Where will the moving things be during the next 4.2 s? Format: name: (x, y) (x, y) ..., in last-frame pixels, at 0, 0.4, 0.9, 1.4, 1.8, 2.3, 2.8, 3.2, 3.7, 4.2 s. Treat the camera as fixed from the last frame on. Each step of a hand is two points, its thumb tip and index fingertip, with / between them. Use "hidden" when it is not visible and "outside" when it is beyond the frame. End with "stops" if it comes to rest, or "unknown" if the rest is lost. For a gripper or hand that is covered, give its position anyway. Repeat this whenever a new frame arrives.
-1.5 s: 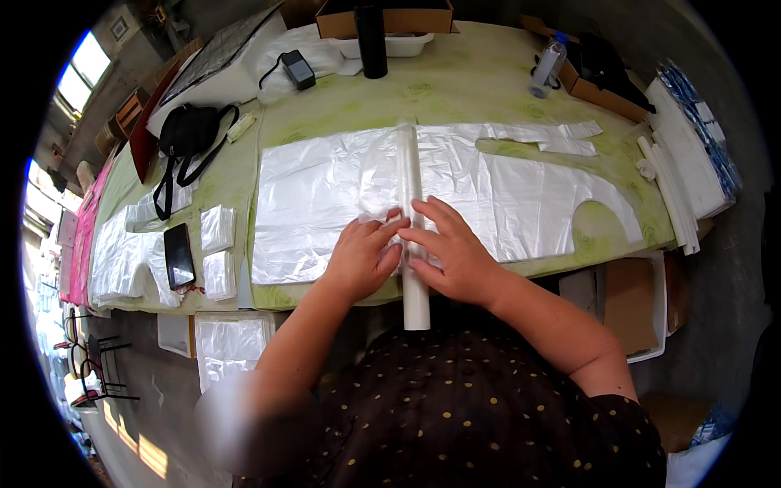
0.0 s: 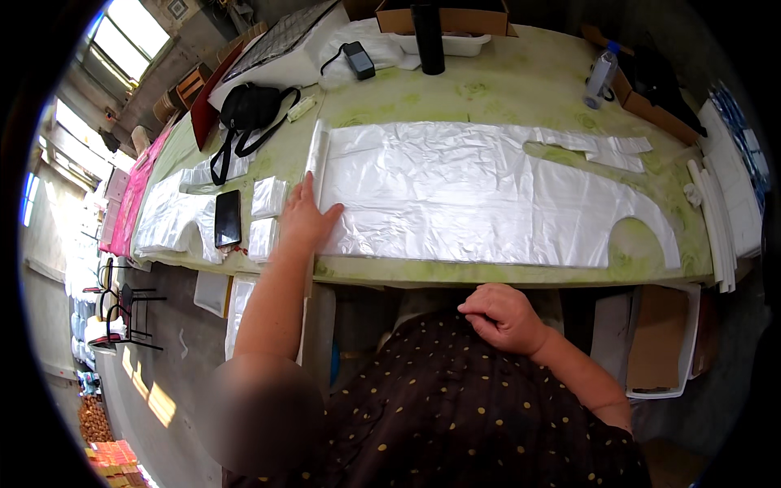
white rolling tube: (310, 207) (366, 211) (453, 212) (460, 211) (468, 213) (498, 241) (496, 246) (504, 258) (539, 329) (600, 317)
thin white plastic apron: (312, 189) (361, 182) (445, 191) (457, 197) (465, 201) (492, 228) (488, 232) (491, 238) (484, 226) (489, 240)
left hand: (336, 210)/(304, 174) (354, 190)/(371, 182) (463, 235)/(453, 187) (482, 269)/(471, 200) (486, 267)/(467, 196) (450, 146)/(439, 133) (450, 156)/(441, 164) (444, 156)/(443, 161) (445, 160)/(438, 157) (492, 261)/(498, 196)
right hand: (470, 317)/(465, 310) (455, 323)/(456, 266) (463, 320)/(486, 250) (469, 313)/(498, 240) (485, 313)/(494, 253) (520, 338)/(527, 285) (525, 338)/(526, 284) (536, 355)/(547, 297) (573, 426)/(580, 404) (597, 399)/(606, 374)

